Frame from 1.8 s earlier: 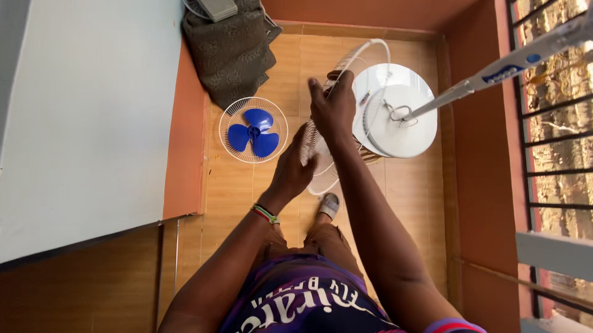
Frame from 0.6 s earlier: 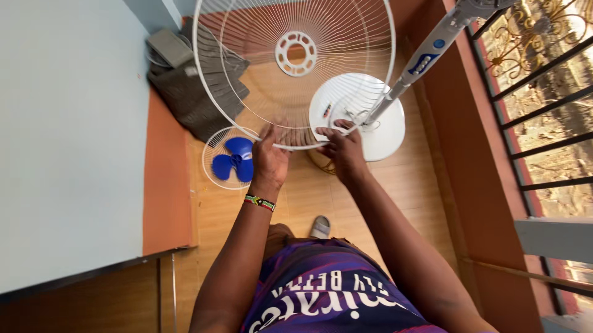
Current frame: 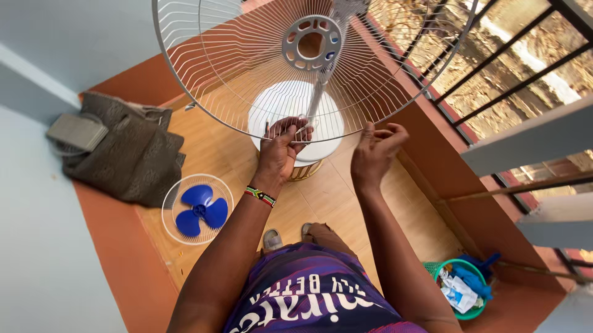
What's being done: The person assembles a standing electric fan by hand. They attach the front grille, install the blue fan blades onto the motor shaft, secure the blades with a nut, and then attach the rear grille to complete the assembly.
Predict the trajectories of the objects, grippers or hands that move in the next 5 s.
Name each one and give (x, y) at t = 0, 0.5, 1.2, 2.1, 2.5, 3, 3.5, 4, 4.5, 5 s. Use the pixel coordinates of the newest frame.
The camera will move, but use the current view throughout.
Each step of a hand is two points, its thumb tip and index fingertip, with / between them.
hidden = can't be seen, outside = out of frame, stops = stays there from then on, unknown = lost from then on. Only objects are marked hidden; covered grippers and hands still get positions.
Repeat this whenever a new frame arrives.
white wire rear fan grille with ring hub: (311, 43) (409, 13) outside outside outside (379, 81) stops
left hand: (293, 127)/(296, 121) (336, 111)/(336, 103) (341, 90)/(343, 84) (332, 86)/(333, 85) (332, 84)/(334, 85) (323, 103)/(319, 98) (185, 229)/(184, 229) outside outside outside
right hand: (367, 122)/(387, 123) (365, 74)/(384, 42) (376, 51)/(399, 17) (370, 55)/(389, 25) (368, 63)/(385, 32) (351, 86)/(360, 67) (213, 238)/(206, 234) outside outside outside

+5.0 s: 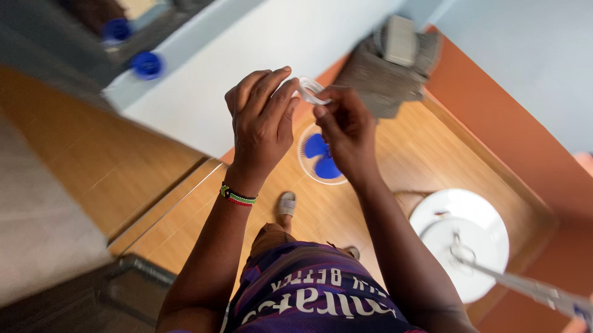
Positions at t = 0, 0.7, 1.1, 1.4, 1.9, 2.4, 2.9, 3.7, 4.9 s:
white plastic ring nut: (311, 91) outside outside outside outside outside outside outside outside
left hand: (296, 99)/(295, 77) outside outside outside outside outside outside outside outside
right hand: (316, 109)/(320, 100) (560, 225)/outside outside outside outside outside outside outside outside

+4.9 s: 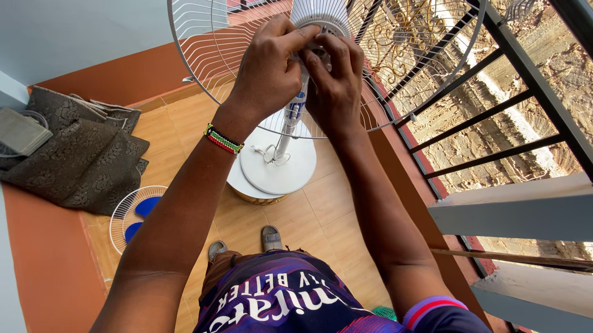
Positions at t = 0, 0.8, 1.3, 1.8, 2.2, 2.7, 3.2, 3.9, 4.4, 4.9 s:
left hand: (292, 55)/(316, 26) (289, 59)/(314, 27) (288, 67)/(312, 30) (290, 70)/(310, 29) (291, 76)/(312, 34) (290, 78)/(311, 34) (293, 79)/(313, 37) (315, 80)/(295, 57) (319, 68)/(299, 46) (316, 72)/(304, 46)
right hand: (306, 60)/(302, 49) (303, 97)/(314, 73) (333, 74)/(324, 44) (311, 94)/(313, 75) (324, 74)/(330, 49) (325, 86)/(326, 68) (305, 95)/(316, 71) (333, 65)/(322, 45) (333, 65)/(319, 46) (332, 75)/(322, 52)

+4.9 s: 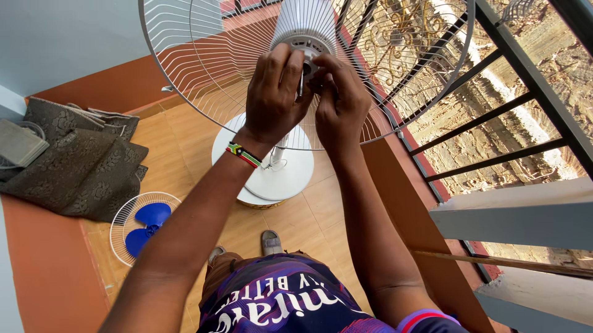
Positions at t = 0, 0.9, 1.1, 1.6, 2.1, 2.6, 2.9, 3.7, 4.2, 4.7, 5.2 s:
white wire rear fan grille with ring hub: (308, 52) (308, 52) (308, 52) (287, 80) (305, 84) (331, 82) stops
blue three-blade fan propeller: (150, 228) (150, 228) (150, 228) (150, 228) (150, 228) (150, 228) (150, 228) (101, 249) outside outside (93, 301)
white plastic ring nut: (306, 65) (305, 71) (289, 92) stops
left hand: (313, 79)/(300, 52) (284, 86)/(294, 61) (250, 135)/(241, 131) (245, 140)/(252, 140) (253, 143)/(260, 146) (200, 209)/(207, 211) (139, 264)/(146, 266) (152, 254)/(144, 256) (90, 266)/(84, 253) (53, 286)/(26, 272) (144, 247)/(149, 243)
right hand: (329, 81)/(318, 58) (323, 103)/(320, 84) (306, 141)/(304, 135) (303, 143)/(297, 141) (309, 145)/(300, 144) (231, 208)/(231, 211) (160, 240)/(162, 243) (160, 244)/(160, 239) (87, 285)/(75, 275) (90, 235)/(72, 233) (167, 259)/(176, 219)

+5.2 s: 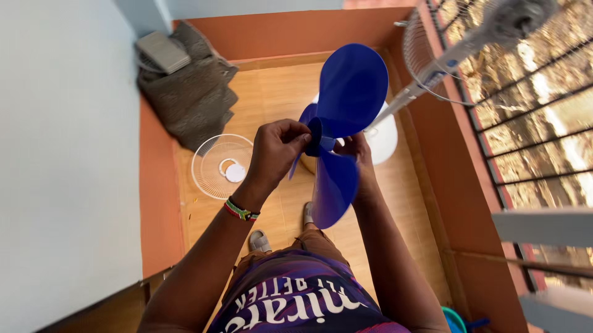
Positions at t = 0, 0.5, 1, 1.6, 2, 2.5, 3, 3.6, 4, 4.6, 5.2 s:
blue three-blade fan propeller: (321, 137) (468, 160) (564, 158) (568, 62) (556, 62) (559, 118) outside outside (587, 58) outside outside
left hand: (311, 134)/(314, 133) (462, 152)/(458, 147) (550, 113)/(552, 110) (531, 41)/(554, 39) (516, 62)/(539, 40) (517, 148)/(554, 139) (522, 80)/(559, 69) (516, 45)/(550, 37) (516, 27)/(542, 19) (511, 68)/(537, 48) (524, 52)/(560, 23)
right hand: (324, 151)/(333, 122) (468, 179)/(498, 152) (574, 169)/(570, 153) (580, 79)/(551, 81) (582, 69)/(547, 82) (557, 142)/(544, 134) outside/(551, 106) outside/(551, 98) (585, 65)/(547, 84) (555, 63)/(569, 69) (537, 61)/(548, 63)

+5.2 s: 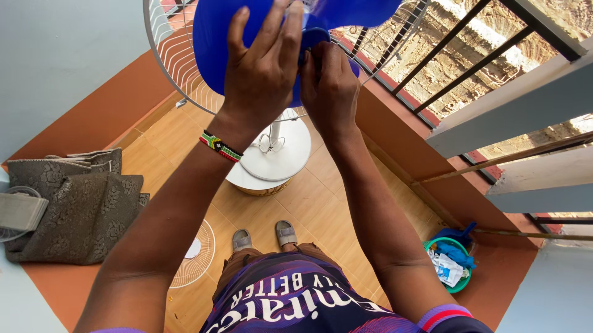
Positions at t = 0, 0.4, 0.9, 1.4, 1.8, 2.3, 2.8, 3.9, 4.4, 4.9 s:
blue three-blade fan propeller: (310, 35) (313, 33) (315, 37) (309, 65) (309, 65) (309, 65) (309, 65) (309, 65) (309, 65) (340, 63)
blue blade cap nut: hidden hidden hidden hidden hidden outside outside (308, 162) (343, 87) (343, 74)
left hand: (288, 51)/(289, 17) (286, 49)/(292, 20) (293, 50)/(283, 17) (282, 96)/(260, 66) (186, 232)/(175, 221) outside outside (286, 177)/(294, 149) (315, 89)/(328, 54) (309, 97)/(315, 65)
right hand: (307, 51)/(315, 49) (305, 52)/(312, 48) (305, 52)/(311, 47) (303, 87)/(307, 85) (188, 220)/(191, 215) outside outside (306, 160)/(318, 141) (331, 95)/(343, 78) (330, 81)/(346, 68)

